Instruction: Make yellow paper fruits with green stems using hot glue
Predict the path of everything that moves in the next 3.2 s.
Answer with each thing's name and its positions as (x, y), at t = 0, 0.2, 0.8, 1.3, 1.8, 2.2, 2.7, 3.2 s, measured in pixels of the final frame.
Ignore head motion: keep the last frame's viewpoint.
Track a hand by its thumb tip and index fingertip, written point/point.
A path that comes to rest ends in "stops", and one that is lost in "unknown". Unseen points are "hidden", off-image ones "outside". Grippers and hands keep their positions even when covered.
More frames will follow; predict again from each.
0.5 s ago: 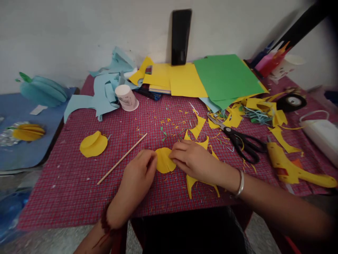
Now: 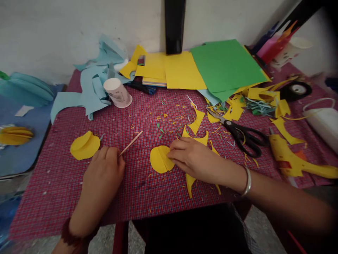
wooden stick: (119, 155) (118, 154) (137, 169) (136, 167) (133, 162) (131, 165) (132, 165) (125, 162)
left hand: (121, 157)/(120, 162) (117, 156)/(117, 158) (127, 181)/(143, 167) (127, 181)/(141, 164) (125, 175)/(135, 162) (125, 177)/(136, 163) (127, 177)/(136, 163) (127, 165)/(130, 159)
right hand: (172, 159)/(170, 162) (173, 159)/(175, 163) (173, 160)/(175, 163) (173, 168)/(167, 169) (173, 166)/(165, 167) (173, 160)/(168, 162) (171, 166)/(175, 167) (173, 164)/(169, 169)

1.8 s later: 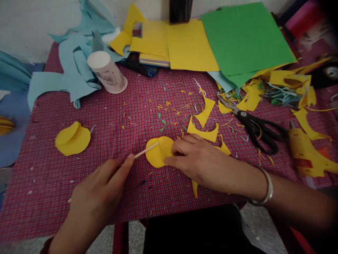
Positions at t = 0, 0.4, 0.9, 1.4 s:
wooden stick: (128, 160) (127, 163) (128, 163) (119, 160)
left hand: (120, 174)/(132, 159) (120, 177)/(133, 160) (123, 176)/(133, 159) (122, 163)/(125, 155)
right hand: (176, 164)/(166, 164) (177, 158)/(170, 159) (174, 165)/(178, 166) (177, 161)/(172, 166)

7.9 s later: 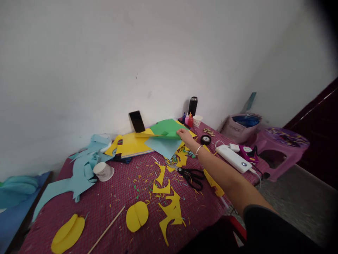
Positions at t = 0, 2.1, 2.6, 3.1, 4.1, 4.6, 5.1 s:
green paper sheet: (167, 128) hidden hidden outside outside outside hidden
black-handled scissors: (189, 175) (182, 170) (182, 166) (193, 201) (185, 206) (185, 205) (188, 205)
right hand: (174, 132)/(175, 129) (191, 187)/(189, 186) (188, 178)/(186, 170) (205, 248)/(182, 206) (190, 232)/(171, 210) (189, 232)/(171, 210) (193, 231)/(175, 210)

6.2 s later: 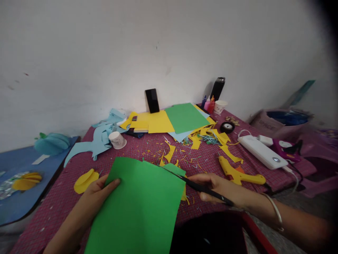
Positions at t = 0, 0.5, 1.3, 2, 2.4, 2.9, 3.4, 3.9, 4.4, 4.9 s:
green paper sheet: (137, 207) (125, 206) (122, 212) (126, 212) (127, 213) (136, 216) (138, 216) (141, 218) (145, 220) (144, 220)
black-handled scissors: (194, 184) (208, 184) (200, 191) (199, 191) (199, 191) (194, 190) (194, 191) (189, 191) stops
left hand: (124, 181)/(123, 178) (114, 182)/(110, 176) (111, 187)/(110, 180) (115, 186)/(113, 181) (117, 184)/(116, 180) (124, 187)/(123, 184) (126, 185)/(125, 182) (128, 186)/(129, 183) (132, 186)/(133, 183) (131, 186)/(132, 182)
right hand: (199, 201)/(183, 183) (211, 198)/(193, 180) (201, 206)/(186, 191) (202, 206)/(185, 189) (203, 207)/(187, 192) (199, 207)/(184, 190) (197, 206)/(184, 193) (195, 208)/(181, 192) (192, 209)/(179, 190) (193, 206)/(179, 194)

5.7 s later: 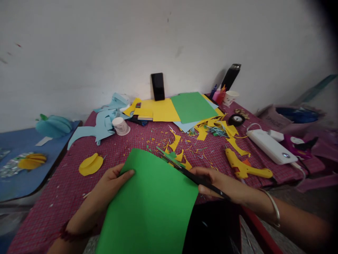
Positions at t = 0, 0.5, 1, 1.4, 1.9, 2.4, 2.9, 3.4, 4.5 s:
green paper sheet: (149, 203) (165, 155) (175, 125) (181, 108) stops
black-handled scissors: (192, 177) (210, 136) (195, 124) (194, 129) stops
narrow green paper strip: (169, 157) (169, 157) (169, 157) (170, 158) (167, 158) (166, 162) (168, 157) (163, 207) (178, 213)
right hand: (197, 191)/(185, 182) (208, 139)/(200, 131) (196, 128)/(197, 120) (182, 153)/(179, 153) (178, 154)/(177, 157) (173, 152)/(170, 156) (164, 162)/(166, 165) (171, 194)/(164, 197) (182, 199)/(171, 196)

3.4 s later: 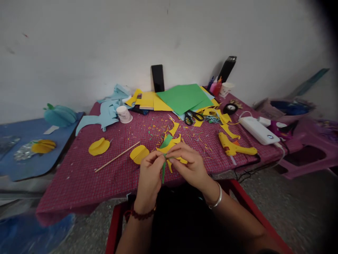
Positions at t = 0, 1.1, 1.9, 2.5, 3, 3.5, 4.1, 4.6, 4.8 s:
narrow green paper strip: (164, 168) (176, 172) (176, 170) (169, 169) (170, 165) (169, 165) (168, 164) (170, 168) (168, 166)
left hand: (166, 157)/(166, 161) (169, 156)/(169, 163) (178, 172)/(176, 154) (164, 164)/(164, 169) (177, 170)/(176, 162) (168, 164)/(169, 163) (167, 162)/(165, 164) (164, 164)/(163, 163) (163, 164)/(158, 161)
right hand: (171, 158)/(165, 159) (180, 162)/(171, 160) (175, 162)/(181, 165) (178, 172)/(182, 174) (179, 171)/(180, 174) (176, 171)/(181, 173) (176, 169)/(179, 169) (176, 169)/(176, 167) (176, 169)/(177, 167)

